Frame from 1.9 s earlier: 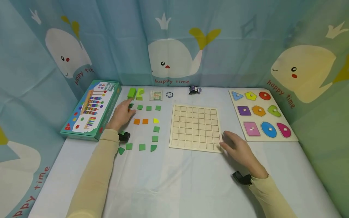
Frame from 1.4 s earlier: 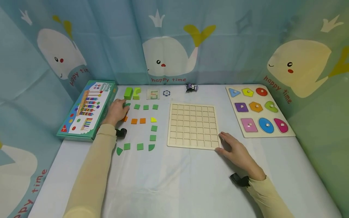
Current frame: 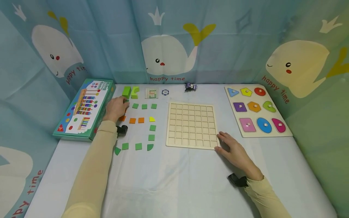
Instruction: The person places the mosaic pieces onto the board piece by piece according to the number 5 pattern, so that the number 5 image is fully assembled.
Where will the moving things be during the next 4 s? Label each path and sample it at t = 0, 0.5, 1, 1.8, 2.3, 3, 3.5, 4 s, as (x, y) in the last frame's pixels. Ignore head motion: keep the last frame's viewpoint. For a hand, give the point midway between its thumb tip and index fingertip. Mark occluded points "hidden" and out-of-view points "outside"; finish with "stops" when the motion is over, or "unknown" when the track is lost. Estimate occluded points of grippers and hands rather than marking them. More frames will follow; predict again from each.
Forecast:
green quarter-circle tile: (126, 101) (134, 98) (153, 98) (174, 104) (181, 109) (186, 112) stops
left hand: (134, 101) (144, 98) (161, 99) (181, 105) (188, 108) (193, 112) (193, 112) (190, 113)

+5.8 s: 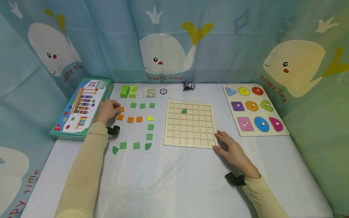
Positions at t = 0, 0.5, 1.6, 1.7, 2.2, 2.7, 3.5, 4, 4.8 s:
orange square tile: (121, 109) (121, 109) (128, 99) (130, 97) (146, 96) (165, 98) (182, 111) (183, 115) (184, 116)
left hand: (127, 108) (127, 109) (134, 99) (137, 98) (153, 96) (172, 99) (190, 111) (191, 116) (192, 116)

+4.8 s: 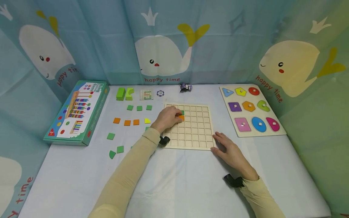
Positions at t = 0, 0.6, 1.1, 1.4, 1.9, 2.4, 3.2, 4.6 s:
orange square tile: (117, 121) (117, 121) (117, 121) (117, 121) (117, 121) (117, 120) (122, 111) (173, 111)
left hand: (189, 118) (174, 112) (145, 109) (130, 112) (123, 120) (123, 121) (127, 113) (178, 111)

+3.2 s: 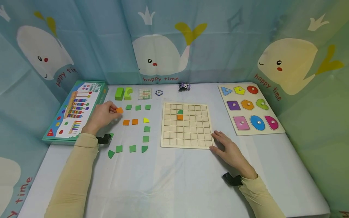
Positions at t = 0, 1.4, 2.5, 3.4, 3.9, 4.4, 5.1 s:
orange square tile: (120, 110) (171, 110) (180, 121) stops
left hand: (125, 113) (177, 110) (187, 122) (184, 120) (173, 115) (155, 107) (136, 103)

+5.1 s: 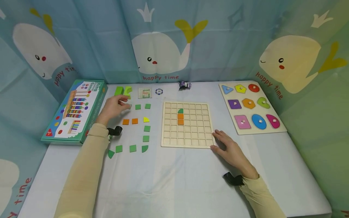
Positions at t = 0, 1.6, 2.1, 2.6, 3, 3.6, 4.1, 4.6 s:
green square tile: (129, 107) (130, 104) (138, 102) (147, 99) (160, 98) (178, 100) (187, 103) (187, 106)
left hand: (136, 102) (136, 104) (144, 103) (153, 101) (166, 99) (184, 102) (193, 104) (194, 107)

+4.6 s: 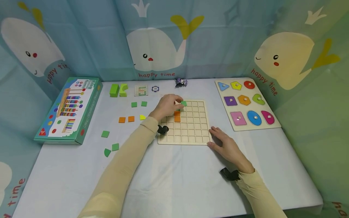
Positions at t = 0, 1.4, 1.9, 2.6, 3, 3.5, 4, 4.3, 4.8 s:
left hand: (190, 104) (187, 103) (163, 98) (140, 106) stops

